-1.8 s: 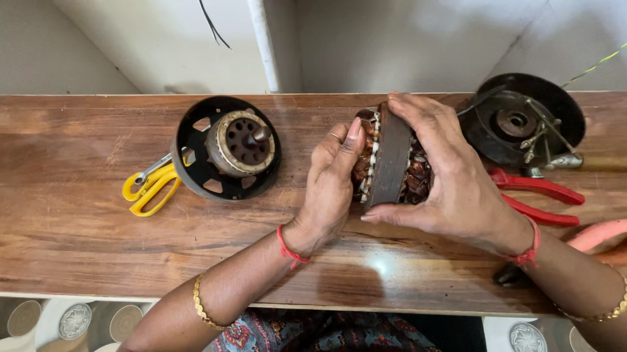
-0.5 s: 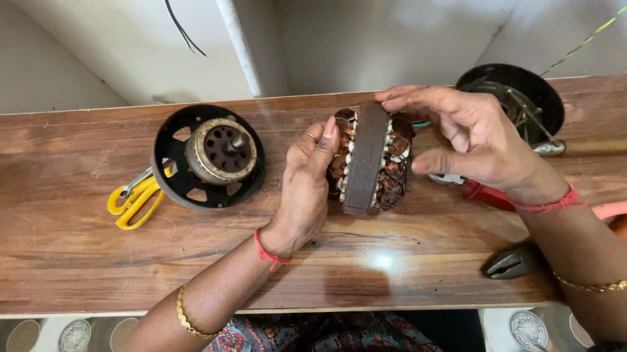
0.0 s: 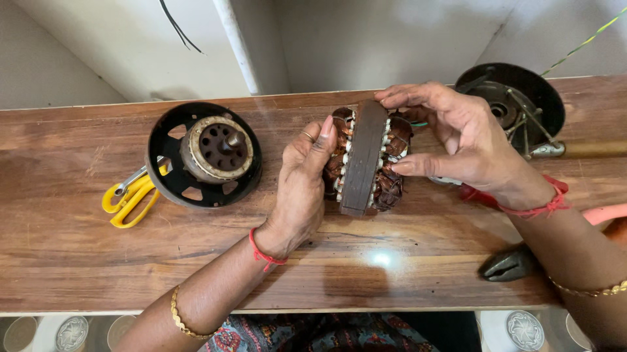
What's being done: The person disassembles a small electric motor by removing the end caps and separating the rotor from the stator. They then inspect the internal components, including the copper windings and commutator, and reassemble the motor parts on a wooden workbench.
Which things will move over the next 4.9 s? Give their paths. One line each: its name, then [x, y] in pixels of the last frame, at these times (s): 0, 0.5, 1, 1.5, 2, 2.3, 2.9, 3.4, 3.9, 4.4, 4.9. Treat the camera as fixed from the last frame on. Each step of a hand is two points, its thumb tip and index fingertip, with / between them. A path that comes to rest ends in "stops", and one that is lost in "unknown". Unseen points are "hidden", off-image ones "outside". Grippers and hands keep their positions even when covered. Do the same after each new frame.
stator with copper windings: [365, 158] [364, 159] [364, 161] [369, 158] [367, 160] [365, 162] [362, 167] stops
black end cap holding bolts: [511, 106] [511, 106] [511, 106] [511, 106] [511, 106] [511, 106] [511, 106] [511, 106] [511, 106] [511, 106] [498, 110]
left hand: [327, 125]/[345, 135] [332, 127]/[338, 141] [324, 129]/[343, 140] [302, 124]/[345, 122] [325, 134]/[340, 124] [332, 132]/[347, 142] [329, 135]/[350, 140] [321, 142]/[340, 143] [324, 138]/[342, 133] [342, 139]/[360, 153] [336, 140]/[358, 149]
right hand: [402, 170]/[389, 105] [398, 165]/[388, 107] [395, 151]/[388, 110] [405, 132]/[387, 107] [445, 83]/[410, 88] [433, 99]/[409, 93] [428, 141]/[414, 109] [425, 146]/[421, 108] [436, 126]/[428, 104] [424, 113]/[416, 104] [520, 87]/[537, 79]

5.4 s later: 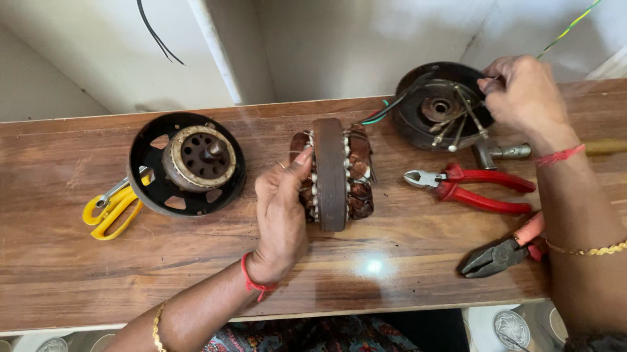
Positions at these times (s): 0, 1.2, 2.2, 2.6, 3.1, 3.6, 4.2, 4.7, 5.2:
stator with copper windings: [331, 174] [315, 159] [321, 158] [325, 156] [321, 157] stops
black end cap holding bolts: [444, 106] [431, 126] stops
left hand: [302, 158]/[322, 165] [278, 128]/[314, 134] [270, 130]/[309, 116] [268, 131]/[300, 114] [265, 128]/[306, 116] [300, 137]/[323, 134] [302, 138]/[325, 129] [300, 135]/[327, 138] [291, 140]/[311, 121]
right hand: [485, 83]/[484, 77] [462, 76]/[482, 67] [332, 219]/[333, 152] [336, 230]/[339, 142] [324, 229]/[311, 159] [321, 227]/[314, 159] [325, 230]/[321, 155] [330, 221]/[334, 147] [348, 187]/[355, 132]

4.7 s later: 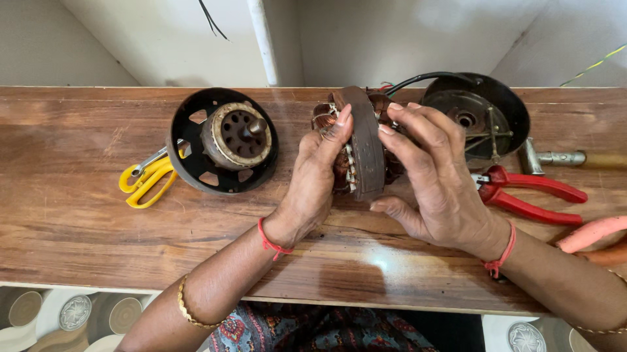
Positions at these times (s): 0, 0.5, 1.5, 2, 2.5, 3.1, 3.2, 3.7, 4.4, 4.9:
pink-handled pliers: [562, 248] [562, 248] [562, 248] [569, 252] [545, 238] [560, 239] stops
left hand: [343, 118]/[368, 124] [332, 122]/[350, 107] [322, 130]/[334, 114] [326, 132]/[337, 111] [325, 128]/[337, 111] [325, 117]/[341, 103] [324, 119]/[339, 101] [320, 123]/[334, 111] [311, 128]/[323, 117] [314, 120]/[327, 111]
right hand: [369, 207]/[382, 131] [391, 173]/[407, 117] [389, 189]/[404, 139] [539, 293]/[502, 252] [501, 254]/[466, 221] [339, 220]/[361, 111] [338, 221]/[356, 120] [344, 216]/[381, 111] [349, 220]/[394, 114] [366, 194]/[406, 101]

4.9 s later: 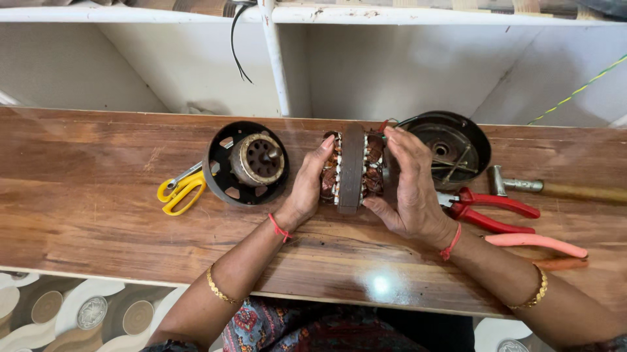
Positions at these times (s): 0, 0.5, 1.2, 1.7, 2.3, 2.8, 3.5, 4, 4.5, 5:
left hand: [322, 146]/[333, 138] [322, 149]/[333, 140] [326, 154]/[335, 139] [324, 149]/[334, 138] [324, 156]/[334, 141] [325, 151]/[335, 139] [319, 153]/[350, 150] [323, 152]/[353, 147] [309, 146]/[311, 137] [314, 145]/[322, 135]
right hand: [359, 203]/[386, 141] [361, 206]/[386, 149] [367, 199]/[391, 148] [368, 198]/[380, 160] [367, 198]/[376, 162] [365, 202]/[380, 160] [364, 207]/[373, 163] stops

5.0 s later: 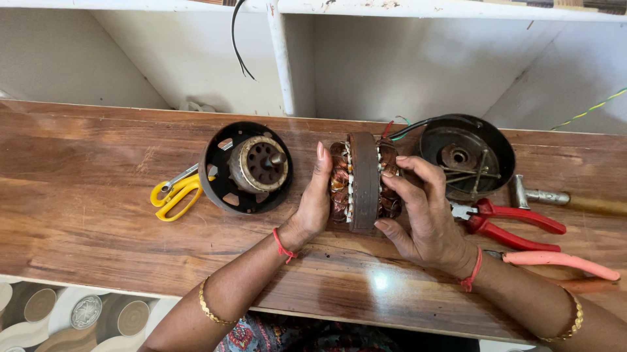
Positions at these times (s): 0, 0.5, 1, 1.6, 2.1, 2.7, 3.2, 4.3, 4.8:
left hand: [320, 152]/[328, 139] [331, 158]/[344, 145] [327, 156]/[333, 140] [331, 160]/[335, 141] [331, 170]/[320, 156] [272, 170]/[273, 153] [271, 175]/[272, 156] [285, 170]/[277, 151] [272, 173]/[271, 155]

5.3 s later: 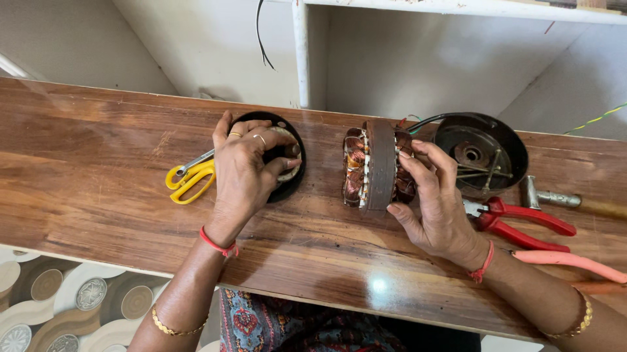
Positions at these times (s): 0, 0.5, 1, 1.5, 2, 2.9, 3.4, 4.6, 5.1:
stator with copper windings: [378, 166] [377, 164] [378, 163] [381, 164] [376, 186] stops
left hand: [296, 161]/[292, 146] [289, 155]/[287, 140] [299, 160]/[288, 151] [289, 162]/[264, 103] [254, 120]/[262, 107] [250, 116]/[265, 104] [252, 116]/[266, 104] stops
right hand: [386, 208]/[402, 155] [386, 206]/[401, 155] [386, 205]/[399, 156] [390, 203]/[405, 153] [297, 175]/[295, 143] [308, 150]/[298, 142] [297, 162]/[295, 142] [290, 159]/[295, 145] [300, 156]/[296, 136]

